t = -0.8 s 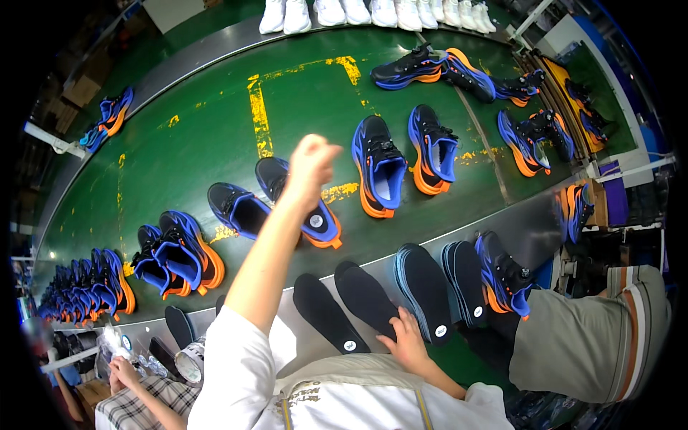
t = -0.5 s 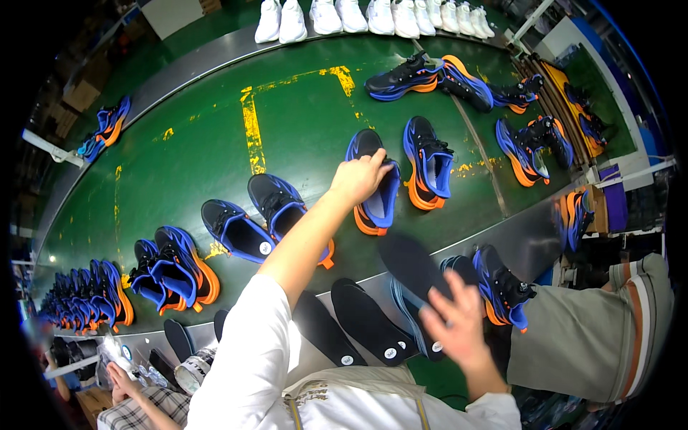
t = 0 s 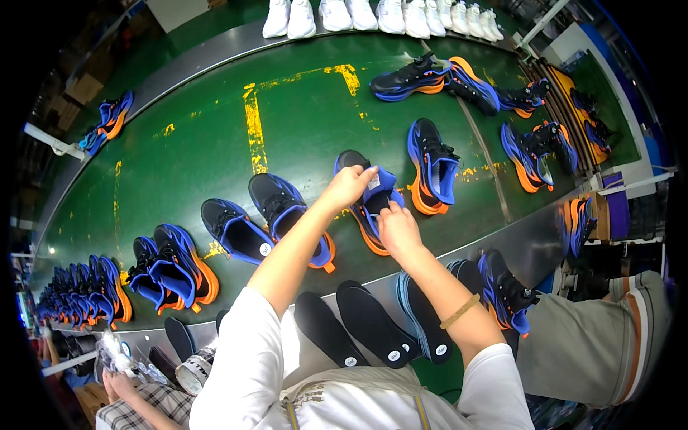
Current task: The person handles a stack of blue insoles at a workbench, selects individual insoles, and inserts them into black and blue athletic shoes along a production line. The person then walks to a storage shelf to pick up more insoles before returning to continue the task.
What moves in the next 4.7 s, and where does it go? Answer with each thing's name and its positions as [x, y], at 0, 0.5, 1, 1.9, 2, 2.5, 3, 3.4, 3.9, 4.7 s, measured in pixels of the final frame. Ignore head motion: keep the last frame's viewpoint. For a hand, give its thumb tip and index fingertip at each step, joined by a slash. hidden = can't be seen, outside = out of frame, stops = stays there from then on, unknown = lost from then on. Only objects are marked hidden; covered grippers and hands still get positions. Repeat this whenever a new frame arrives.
black and blue athletic shoe: [431, 167] [431, 167] [431, 167] [431, 167] [431, 167] [431, 167] [431, 167] [441, 179] [412, 195] [408, 194]
black-topped blue insole: [380, 206] [381, 210] [383, 210] [380, 214] [380, 215] [378, 217] [373, 220] stops
black-topped blue insole: [428, 317] [428, 317] [428, 317] [428, 317] [428, 317] [428, 317] [428, 317] [455, 291] [498, 243] [420, 202]
left hand: [377, 169]/[364, 183] [378, 174]/[364, 186] [379, 177]/[366, 187] [388, 192]/[374, 179] [389, 194]/[375, 180] [372, 176]/[355, 158] [362, 188]/[355, 184] [447, 177]/[452, 156] [410, 170]/[389, 178] [411, 182]/[396, 183]
right hand: [381, 218]/[383, 216] [382, 220]/[383, 220] [381, 229]/[385, 226] [364, 216]/[361, 207] [362, 216]/[361, 208] [380, 249]/[394, 243] [420, 291]/[417, 274] [452, 335]/[464, 315] [486, 239]/[481, 243] [422, 215]/[425, 210]

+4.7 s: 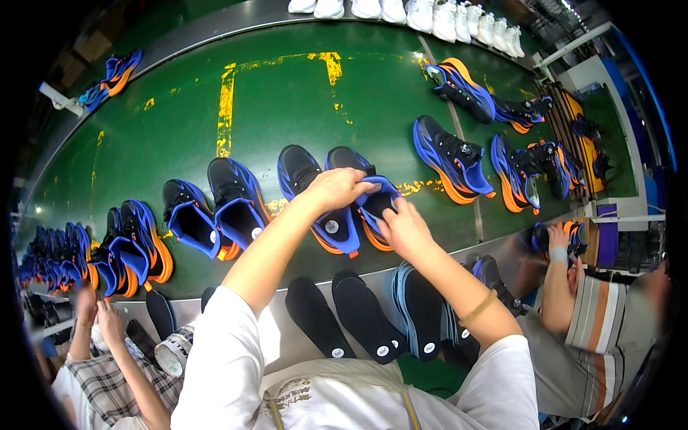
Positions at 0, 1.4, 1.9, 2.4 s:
black-topped blue insole: [377, 210] [378, 215] [387, 222] hidden
left hand: [374, 185]/[360, 184] [373, 189]/[369, 173] [367, 225]/[368, 218] [166, 322]/[158, 314]
right hand: [383, 222]/[388, 217] [384, 247]/[397, 243] [406, 275]/[408, 269] [386, 247]/[372, 209]

